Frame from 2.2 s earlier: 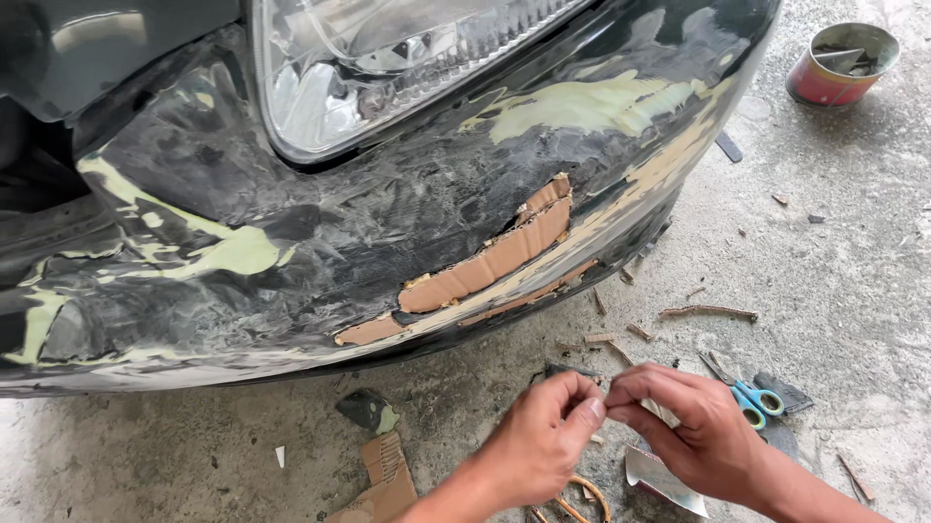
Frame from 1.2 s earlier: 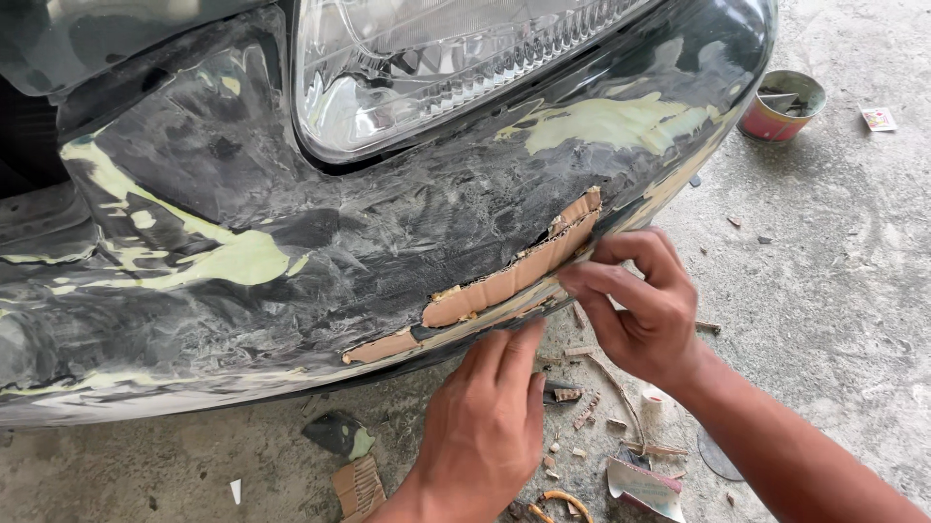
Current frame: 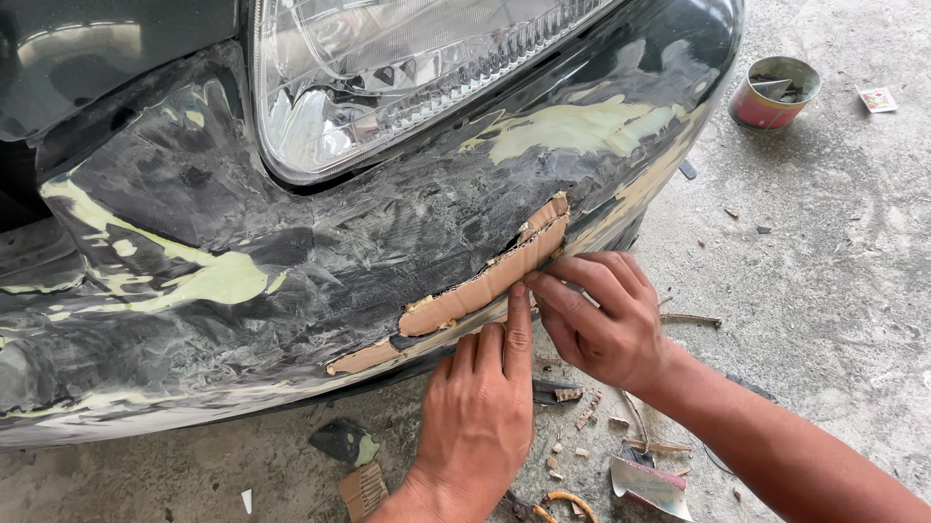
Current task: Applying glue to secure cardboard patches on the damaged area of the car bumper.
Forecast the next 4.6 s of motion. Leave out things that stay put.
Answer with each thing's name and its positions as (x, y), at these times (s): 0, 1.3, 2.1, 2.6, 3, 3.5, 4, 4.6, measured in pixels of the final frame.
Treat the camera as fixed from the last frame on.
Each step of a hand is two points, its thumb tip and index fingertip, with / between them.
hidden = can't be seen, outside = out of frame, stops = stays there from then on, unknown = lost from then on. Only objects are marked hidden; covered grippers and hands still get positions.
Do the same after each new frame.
small white glue bottle: (655, 404) (655, 404) (655, 404) (655, 404) (657, 398) (627, 295) (579, 286) (564, 286)
left hand: (512, 359)/(514, 287) (518, 390)/(505, 308) (517, 404)/(504, 324) (506, 452)/(498, 379) (499, 491)/(497, 434) (484, 518)/(483, 487) (469, 522)/(470, 504) (474, 522)/(467, 501)
right hand: (545, 296)/(533, 280) (545, 320)/(522, 285) (566, 303)/(531, 285) (699, 337)/(737, 300) (654, 394)/(659, 379) (632, 318)/(624, 274) (592, 295)/(582, 268) (580, 293)/(571, 267)

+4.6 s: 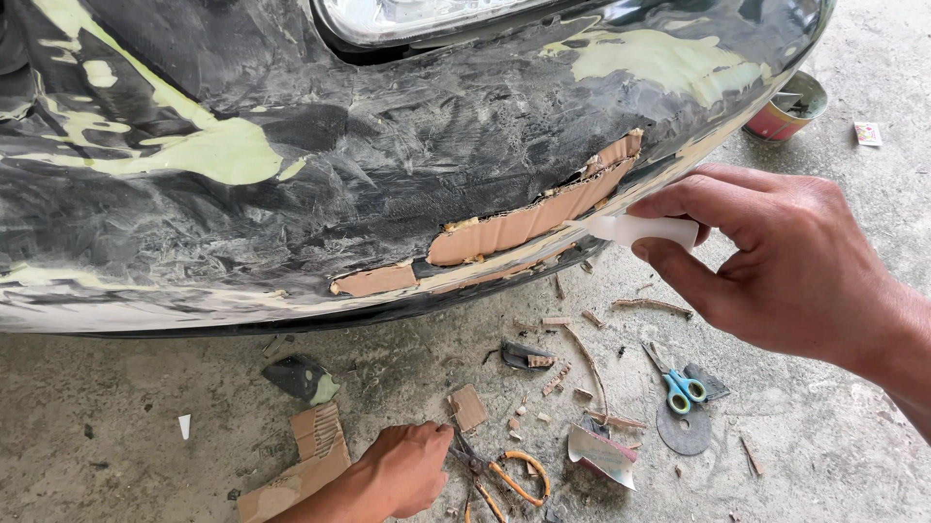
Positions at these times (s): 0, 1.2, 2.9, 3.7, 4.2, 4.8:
small white glue bottle: (643, 231) (645, 234) (634, 377) (629, 378) (675, 373) (675, 373)
short thin cardboard strip: (556, 320) (556, 320) (556, 320) (596, 321) (632, 323) (690, 176)
right hand: (644, 245)/(639, 216) (642, 249)/(642, 224) (633, 387)/(626, 366) (628, 386)/(629, 372) (675, 350)/(686, 309) (709, 184)/(708, 175)

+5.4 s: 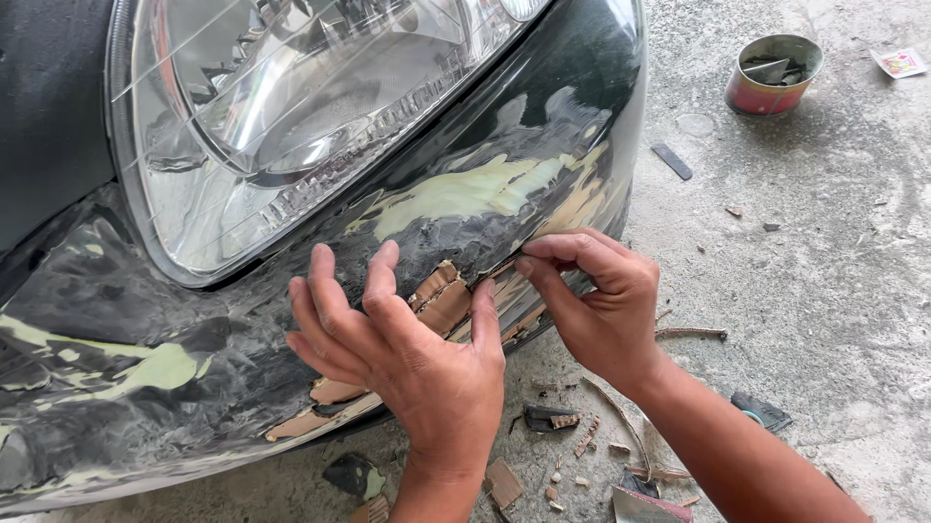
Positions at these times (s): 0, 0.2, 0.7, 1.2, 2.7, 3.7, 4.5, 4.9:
left hand: (482, 274)/(391, 254) (476, 276)/(389, 255) (468, 286)/(401, 268) (484, 285)/(397, 262) (478, 268)/(409, 257) (479, 273)/(412, 257) (455, 287)/(409, 264) (465, 282)/(410, 266)
right hand: (520, 260)/(527, 259) (522, 255)/(527, 262) (523, 261)/(534, 271) (534, 262)/(541, 268) (538, 261)/(537, 254) (515, 314)/(507, 274) (498, 306)/(503, 279) (539, 301)/(509, 285)

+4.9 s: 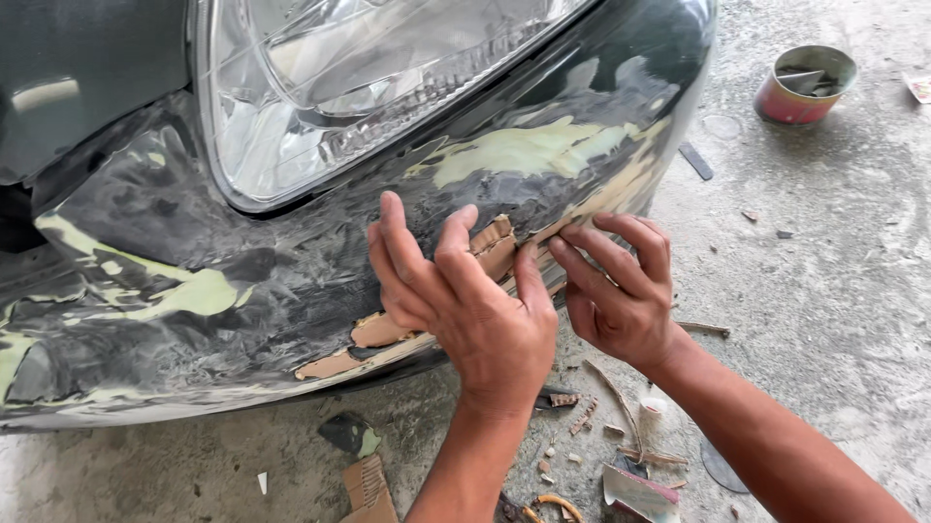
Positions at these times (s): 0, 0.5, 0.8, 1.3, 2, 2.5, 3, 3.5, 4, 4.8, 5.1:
left hand: (519, 238)/(468, 215) (518, 239)/(474, 219) (520, 239)/(466, 216) (527, 238)/(467, 213) (526, 252)/(469, 217) (533, 233)/(471, 209) (560, 348)/(556, 306) (508, 501)/(537, 477) (544, 452)/(550, 423) (541, 319)/(557, 234) (534, 314)/(555, 235)
right hand: (583, 268)/(555, 249) (576, 267)/(550, 247) (563, 267)/(550, 245) (579, 263)/(553, 242) (609, 270)/(591, 239) (632, 431)/(625, 423) (624, 506)/(628, 478) outside outside (599, 215)/(602, 217) (594, 215)/(598, 213)

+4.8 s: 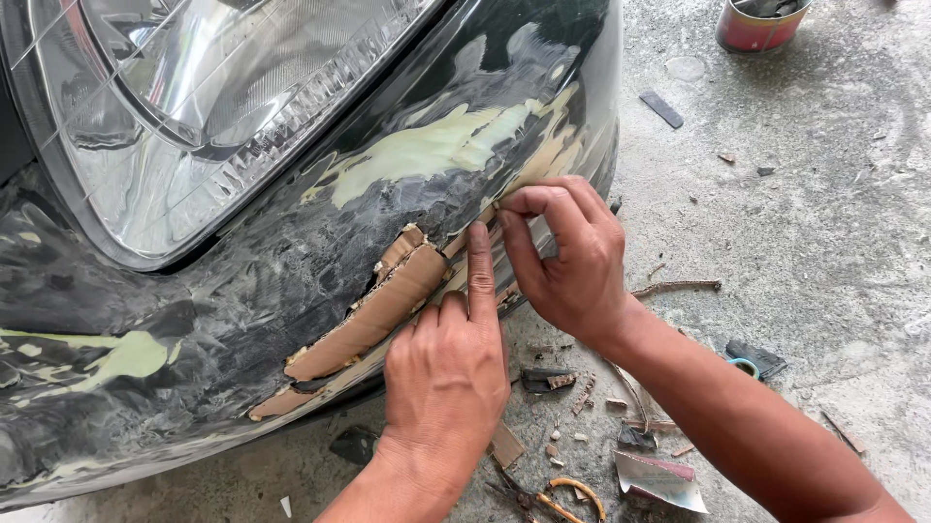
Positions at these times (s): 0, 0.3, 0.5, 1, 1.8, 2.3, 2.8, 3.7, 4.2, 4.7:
short thin cardboard strip: (465, 237) (465, 238) (464, 240) (460, 239) (496, 214) (535, 341) (551, 366) (549, 365) (550, 378) (556, 382)
left hand: (484, 318)/(475, 231) (477, 314)/(475, 232) (478, 322)/(475, 233) (472, 322)/(473, 230) (517, 347)/(481, 278) (527, 353)/(530, 349) (537, 368)/(542, 371) (539, 369)/(539, 365) (531, 383)/(535, 387) (546, 391)/(538, 396)
right hand: (508, 205)/(511, 206) (503, 206)/(505, 203) (491, 218)/(498, 212) (498, 204)/(504, 206) (507, 210)/(508, 215) (543, 348)/(536, 338) (555, 366)/(561, 374) (553, 365)/(554, 368) (557, 379)/(561, 383) (556, 375)/(559, 380)

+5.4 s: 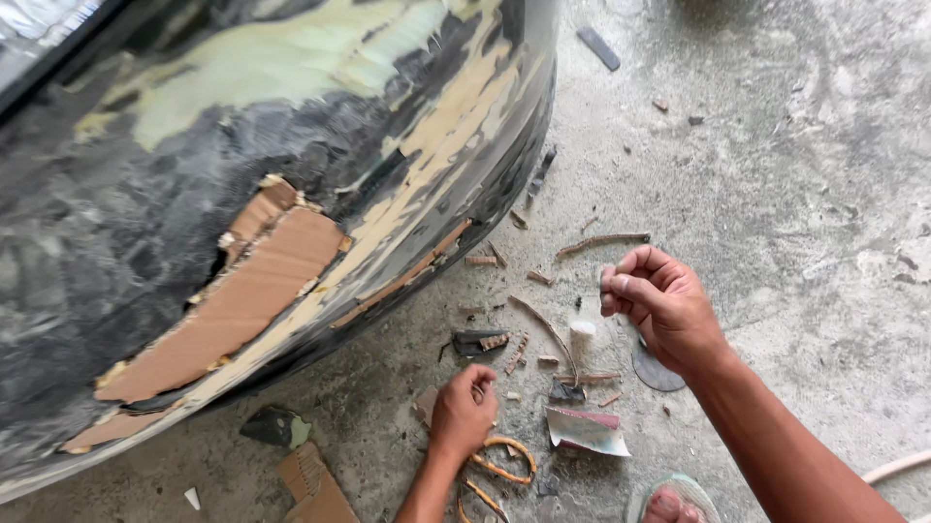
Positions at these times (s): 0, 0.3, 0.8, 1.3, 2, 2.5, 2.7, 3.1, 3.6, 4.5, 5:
small cardboard scrap: hidden hidden (542, 358) (527, 388) (528, 418) (530, 423) (501, 412) (485, 390) (504, 398) hidden hidden
left hand: (487, 388)/(493, 380) (483, 372)/(488, 370) (534, 370)/(538, 361) (517, 391)/(519, 392) (517, 415)/(516, 424) (514, 430)/(515, 431) (498, 411)/(495, 417) (485, 390)/(484, 390) (499, 388)/(499, 390) (505, 244)/(509, 223) (480, 255)/(481, 267)
right hand: (614, 281)/(623, 274) (586, 317)/(584, 301) (546, 370)/(555, 356) (532, 395)/(532, 391) (535, 415)/(540, 425) (527, 421)/(536, 429) (538, 409)/(540, 414) (514, 404)/(518, 404) (507, 407)/(505, 380) (630, 327)/(622, 328) (625, 329)/(622, 333)

